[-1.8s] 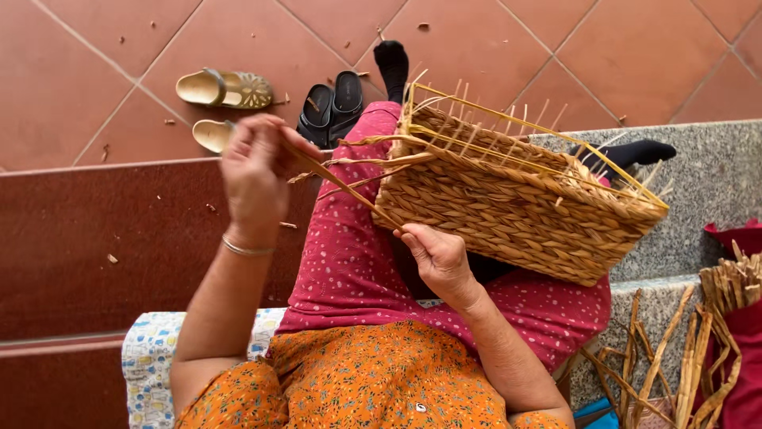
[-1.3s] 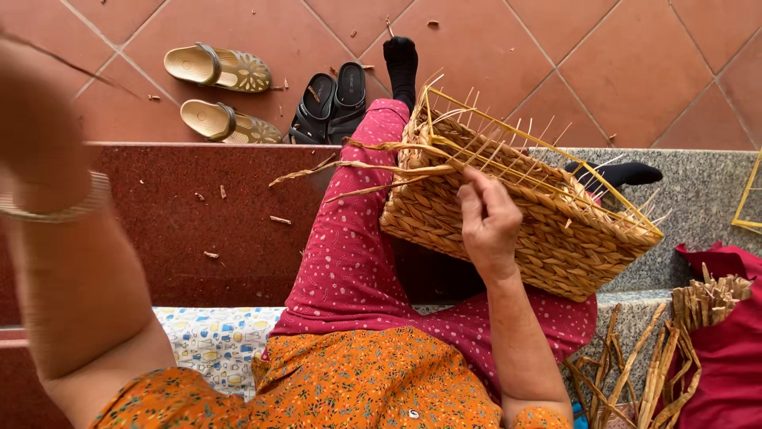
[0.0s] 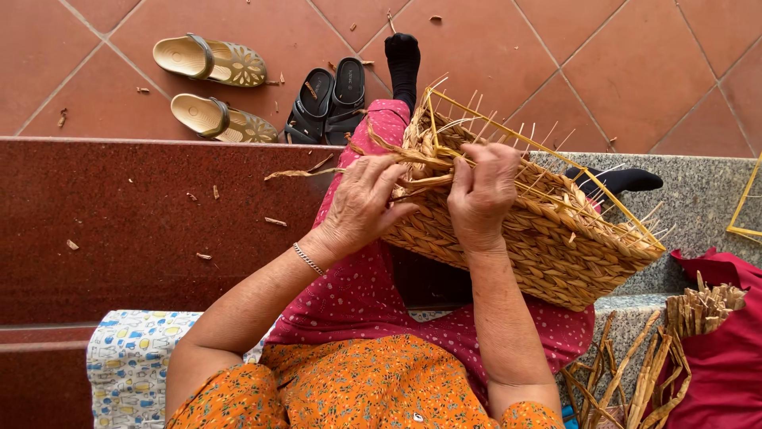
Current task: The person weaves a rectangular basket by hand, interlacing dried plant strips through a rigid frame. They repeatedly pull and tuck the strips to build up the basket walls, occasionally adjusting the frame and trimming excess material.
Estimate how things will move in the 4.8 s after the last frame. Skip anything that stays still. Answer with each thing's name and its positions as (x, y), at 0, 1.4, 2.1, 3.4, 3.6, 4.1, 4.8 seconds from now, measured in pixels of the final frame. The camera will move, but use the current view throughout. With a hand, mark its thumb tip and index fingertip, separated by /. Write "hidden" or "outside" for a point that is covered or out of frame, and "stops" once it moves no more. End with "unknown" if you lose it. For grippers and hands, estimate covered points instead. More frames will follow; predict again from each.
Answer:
woven basket with yellow wire frame: (522, 214) (518, 221) (511, 221) (517, 230) (526, 225) (534, 223) (540, 212)
left hand: (406, 202)/(402, 179) (425, 199)/(441, 179) (431, 159)/(437, 162) (351, 124)/(356, 101) (374, 142)/(376, 139) (305, 114)/(313, 138) (412, 168)/(406, 168)
right hand: (457, 155)/(466, 147) (437, 203)/(438, 200) (421, 206)/(431, 192) (503, 214)/(513, 210) (544, 239)/(554, 238) (501, 239)/(506, 232) (448, 143)/(454, 142)

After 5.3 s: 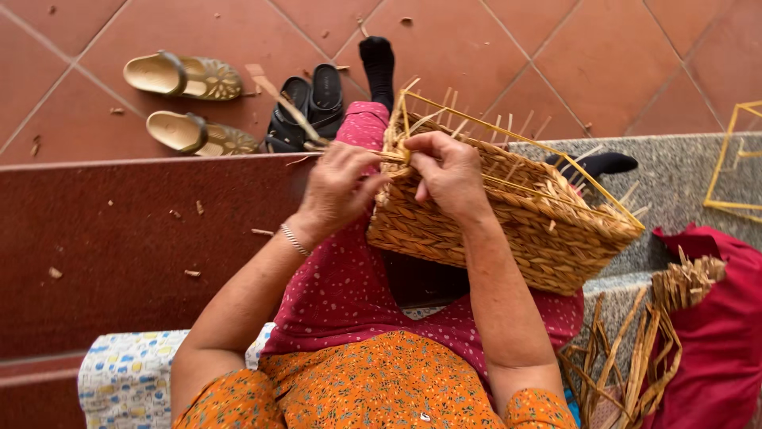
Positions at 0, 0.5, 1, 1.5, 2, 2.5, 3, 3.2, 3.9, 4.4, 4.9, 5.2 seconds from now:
woven basket with yellow wire frame: (500, 203) (485, 210) (492, 211) (492, 239) (505, 242) (505, 246) (516, 267) (501, 265) (499, 271) (516, 275) (501, 264) (489, 260)
left hand: (380, 174)/(371, 159) (381, 151)/(371, 144) (354, 170)/(354, 159) (397, 236)/(394, 186) (396, 277)/(377, 251) (432, 363)/(418, 355) (528, 300)/(576, 290) (534, 292)/(548, 280) (551, 294)/(547, 294) (528, 313)/(568, 291) (459, 309)/(487, 297) (429, 288)/(424, 289)
right hand: (415, 154)/(406, 144) (406, 167)/(409, 151) (450, 157)/(467, 164) (607, 273)/(625, 267) (580, 303)/(602, 288) (569, 282)/(582, 280) (572, 316)/(584, 300) (562, 316)/(572, 305) (569, 323)/(580, 322) (568, 330)/(580, 322) (572, 312)/(578, 312) (563, 297)/(568, 307)

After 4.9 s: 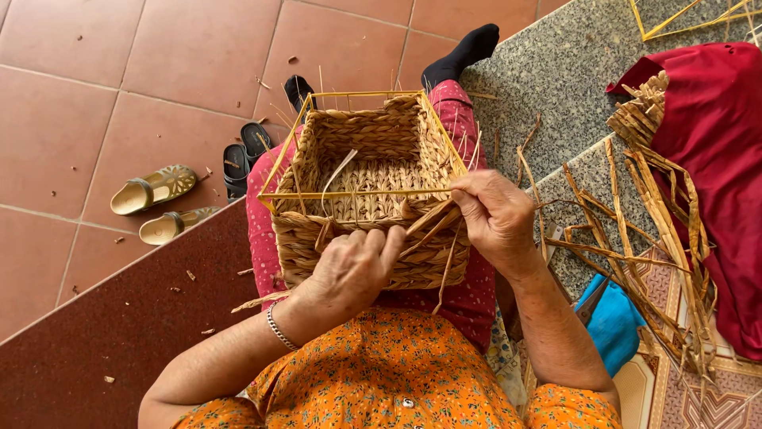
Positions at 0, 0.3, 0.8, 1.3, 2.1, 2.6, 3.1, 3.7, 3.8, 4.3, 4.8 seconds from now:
woven basket with yellow wire frame: (367, 193) (365, 196) (371, 194) (382, 198) (377, 204) (377, 205) (379, 212) (375, 215) (374, 215) (379, 212) (380, 207)
left hand: (374, 252)/(391, 228) (345, 251)/(340, 254) (257, 249)/(246, 221) (367, 278)/(376, 258) (417, 248)/(426, 229) (385, 214)/(400, 205) (423, 224)/(440, 221) (398, 180)/(382, 183) (393, 178)/(377, 183) (375, 183)/(375, 175) (383, 174)/(395, 164)
right hand: (453, 191)/(457, 187) (449, 183)/(460, 189) (465, 240)/(450, 227) (443, 256)/(425, 236) (446, 239)/(455, 233) (432, 245)/(437, 246) (428, 253)/(437, 247) (433, 241)/(441, 229) (434, 236)/(438, 225) (427, 235)/(426, 218) (423, 238)/(429, 224)

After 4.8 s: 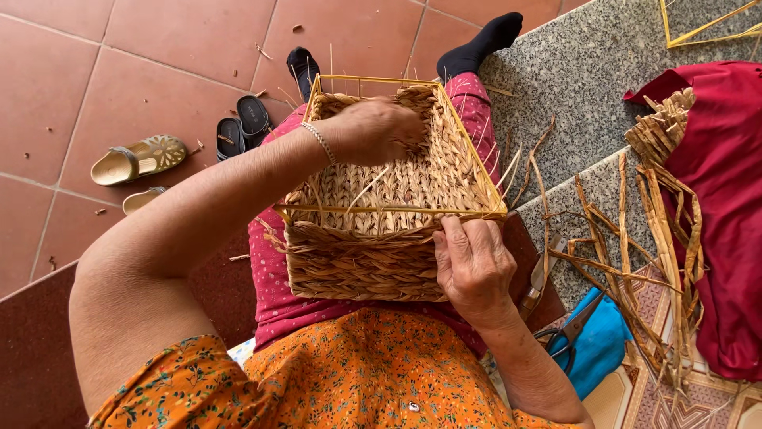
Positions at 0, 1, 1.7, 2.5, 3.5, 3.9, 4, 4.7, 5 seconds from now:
woven basket with yellow wire frame: (391, 191) (393, 196) (401, 200) (407, 203) (397, 199) (396, 202) (399, 199) (398, 202) (393, 203)
left hand: (394, 152)/(408, 141) (406, 199)/(404, 202) (396, 214)/(379, 211) (402, 215)/(405, 219) (408, 259)/(428, 220) (416, 255)/(432, 221) (416, 253)/(434, 219) (421, 254)/(441, 217) (410, 243)/(425, 223)
right hand: (437, 232)/(446, 218) (488, 237)/(505, 203) (486, 218)/(490, 217) (424, 233)/(427, 218) (504, 229)/(500, 221) (580, 257)/(583, 239) (609, 272)/(612, 249) (471, 260)/(486, 244) (454, 234)/(470, 228)

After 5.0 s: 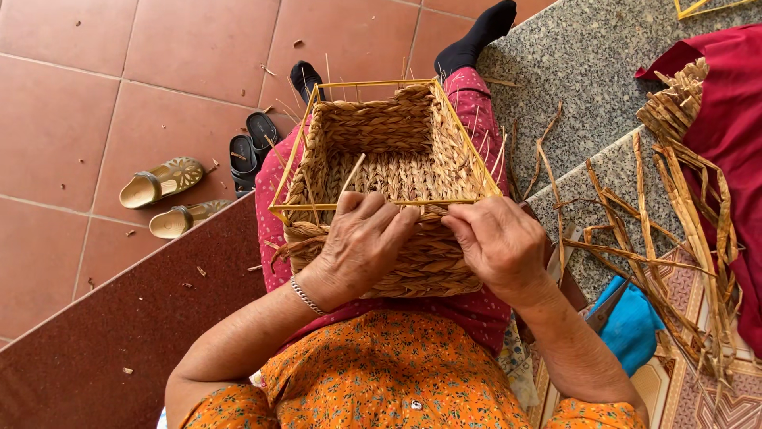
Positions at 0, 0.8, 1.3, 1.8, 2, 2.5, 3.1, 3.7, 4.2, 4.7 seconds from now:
woven basket with yellow wire frame: (383, 193) (384, 195) (385, 196) (389, 190) (389, 187) (389, 189) (390, 185) (389, 180) stops
left hand: (404, 231)/(416, 211) (392, 231)/(399, 217) (407, 202)/(398, 202) (422, 220)/(426, 217) (441, 203)/(446, 182) (434, 114)/(446, 87) (439, 188)/(414, 230) (472, 210)/(464, 200) (464, 211)/(467, 207) (458, 210)/(478, 193)
right hand: (445, 220)/(460, 212) (451, 215)/(472, 216) (447, 218)/(466, 217) (447, 218)/(467, 219) (447, 218)/(466, 218) (443, 224)/(462, 225) (445, 236)/(465, 233) (446, 243)/(463, 235) (456, 225)/(475, 214) (456, 223)/(470, 217)

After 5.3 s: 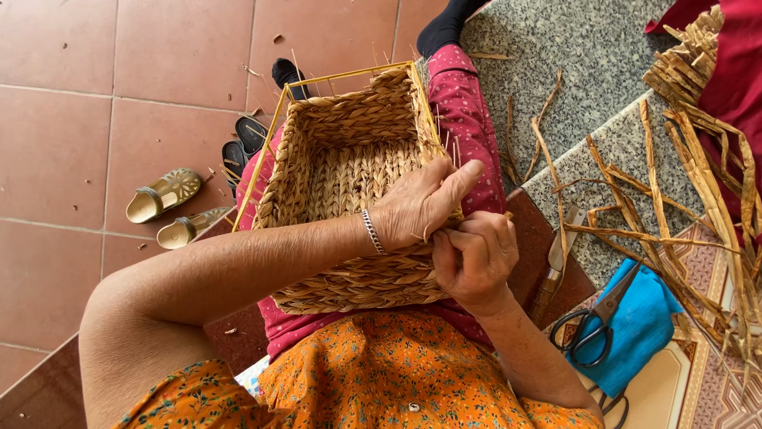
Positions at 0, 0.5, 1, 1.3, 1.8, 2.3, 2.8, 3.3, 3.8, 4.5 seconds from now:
woven basket with yellow wire frame: (355, 193) (354, 196) (341, 191) (343, 189) (356, 184) (351, 187) (340, 181) (340, 184) (342, 187) (359, 180)
left hand: (448, 205)/(478, 167) (432, 185)/(434, 148) (406, 212)/(403, 203) (410, 205)/(397, 193) (407, 208)/(399, 201) (403, 208)/(394, 208) (411, 215)/(425, 191) (414, 217)/(433, 186) (415, 210)/(428, 196) (415, 206)/(419, 196)
right hand: (436, 226)/(449, 229) (446, 217)/(447, 209) (417, 196)/(425, 190) (398, 179)/(401, 165) (434, 266)/(413, 254) (545, 239)/(558, 236) (443, 243)/(448, 221) (455, 235)/(450, 215) (476, 183)/(474, 171) (431, 203)/(456, 193)

